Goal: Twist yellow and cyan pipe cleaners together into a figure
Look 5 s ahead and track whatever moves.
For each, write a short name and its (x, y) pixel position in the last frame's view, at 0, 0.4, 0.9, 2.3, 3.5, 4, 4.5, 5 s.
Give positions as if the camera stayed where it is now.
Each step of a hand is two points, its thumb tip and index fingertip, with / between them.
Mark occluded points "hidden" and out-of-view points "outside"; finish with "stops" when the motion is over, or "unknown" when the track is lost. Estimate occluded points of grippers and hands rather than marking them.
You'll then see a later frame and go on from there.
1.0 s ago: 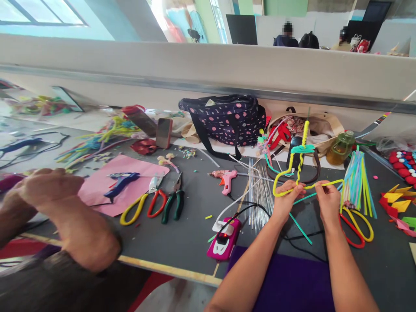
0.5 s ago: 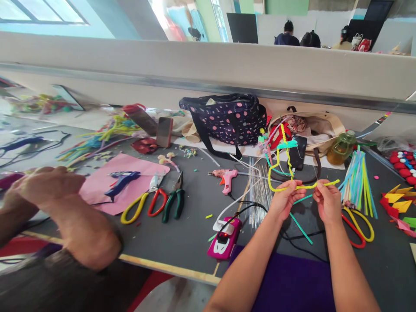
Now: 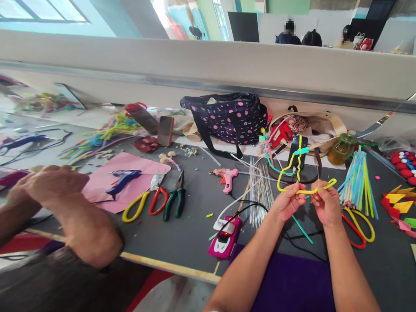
yellow and cyan pipe cleaner figure: (299, 173) (306, 178) (319, 177) (318, 182) (317, 187) (313, 187) (315, 182) (316, 187)
left hand: (299, 184)/(304, 188) (300, 186)/(308, 194) (315, 195)/(311, 194) (311, 192)/(309, 187) (296, 184)/(296, 183) (288, 178)/(287, 178) (286, 177)/(285, 178) (289, 178)/(288, 179)
right hand: (317, 189)/(318, 193) (319, 189)/(319, 194) (326, 182)/(326, 186) (309, 186)/(308, 187) (312, 186)/(312, 197) (340, 179)/(330, 188) (316, 182)/(311, 185) (326, 183)/(329, 179)

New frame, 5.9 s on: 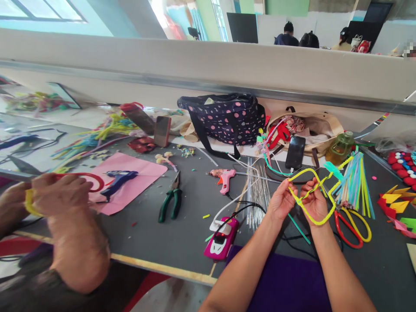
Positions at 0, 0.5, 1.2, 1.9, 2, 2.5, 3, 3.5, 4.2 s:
yellow and cyan pipe cleaner figure: (318, 188) (324, 197) (328, 203) (330, 205) (331, 205) (334, 209) (310, 177) (284, 167) (296, 170)
left hand: (290, 180)/(289, 181) (297, 186)/(297, 185) (305, 190)/(304, 185) (305, 191)/(303, 180) (306, 191)/(304, 181) (309, 201)/(312, 191) (303, 189)/(302, 191) (298, 186)/(299, 188) (298, 184)/(301, 197)
right hand: (315, 184)/(314, 181) (301, 186)/(302, 185) (305, 184)/(305, 186) (304, 185)/(303, 188) (305, 186)/(305, 188) (311, 185)/(310, 187) (310, 185)/(309, 186) (309, 187)/(308, 190) (312, 187)/(312, 192)

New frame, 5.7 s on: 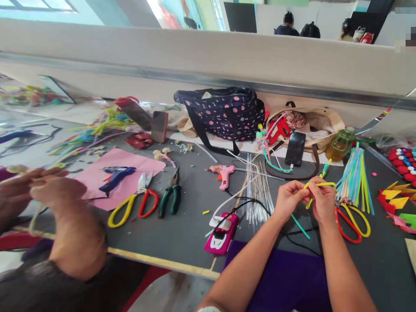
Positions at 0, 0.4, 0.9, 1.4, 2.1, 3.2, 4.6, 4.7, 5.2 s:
yellow and cyan pipe cleaner figure: (318, 181) (318, 184) (312, 187) (310, 189) (307, 189) (305, 191) (318, 196) (319, 193) (321, 192)
left hand: (311, 191)/(306, 192) (308, 188)/(304, 189) (301, 183)/(300, 182) (298, 180)/(297, 184) (293, 177)/(291, 180) (285, 176)/(283, 180) (296, 182)/(295, 183) stops
right hand: (310, 183)/(309, 188) (308, 183)/(306, 185) (313, 179)/(310, 179) (327, 178)/(321, 177) (328, 176)/(325, 180) (326, 176)/(324, 180) (311, 180)/(309, 179) (314, 179)/(312, 179) (331, 177)/(327, 177)

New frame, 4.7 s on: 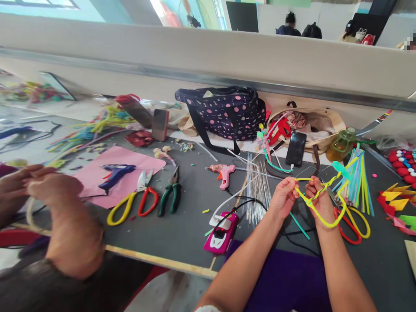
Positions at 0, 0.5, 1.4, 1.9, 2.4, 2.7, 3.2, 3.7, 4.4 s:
yellow and cyan pipe cleaner figure: (320, 194) (322, 192) (336, 201) (333, 199) (333, 200) (333, 200) (332, 200) (331, 205) (312, 183)
left hand: (297, 182)/(295, 183) (297, 181)/(295, 184) (308, 187)/(306, 191) (305, 186)/(304, 189) (306, 186)/(304, 184) (306, 186)/(302, 186) (304, 186)/(303, 187) stops
right hand: (315, 179)/(313, 180) (331, 178)/(328, 178) (309, 180)/(306, 180) (307, 181)/(306, 184) stops

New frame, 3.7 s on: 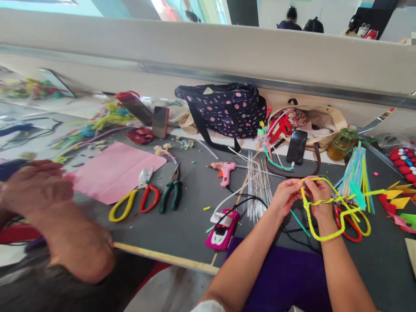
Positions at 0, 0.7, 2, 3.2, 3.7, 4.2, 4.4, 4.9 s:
yellow and cyan pipe cleaner figure: (332, 203) (312, 181) (289, 161) (306, 165) (311, 168) stops
left hand: (304, 184)/(303, 186) (303, 187)/(303, 186) (300, 178)/(301, 180) (310, 187)/(304, 181) stops
right hand: (305, 179)/(306, 180) (307, 182)/(306, 183) (311, 181)/(312, 183) (316, 181)/(317, 183) (312, 184)/(312, 184) (310, 184)/(310, 185) stops

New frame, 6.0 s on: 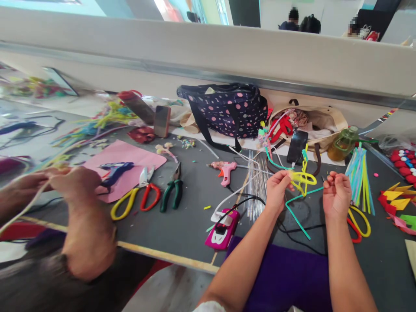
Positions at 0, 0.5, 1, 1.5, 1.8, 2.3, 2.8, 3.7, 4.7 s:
yellow and cyan pipe cleaner figure: (303, 177) (304, 177) (303, 179) (310, 178) (311, 180) (315, 184) (318, 190) (322, 187) (326, 189)
left hand: (293, 174)/(292, 176) (293, 174)/(292, 177) (292, 175)/(291, 177) (295, 177)/(294, 179) (290, 175)/(289, 175) (291, 177)/(291, 177) (297, 179)/(297, 180) stops
right hand: (337, 177)/(338, 178) (320, 183)/(319, 177) (313, 178)/(314, 176) (314, 177)/(316, 176) (331, 175)/(326, 176) (312, 178)/(310, 176) (302, 186)/(302, 183) (321, 175)/(317, 179) (312, 177)/(311, 180)

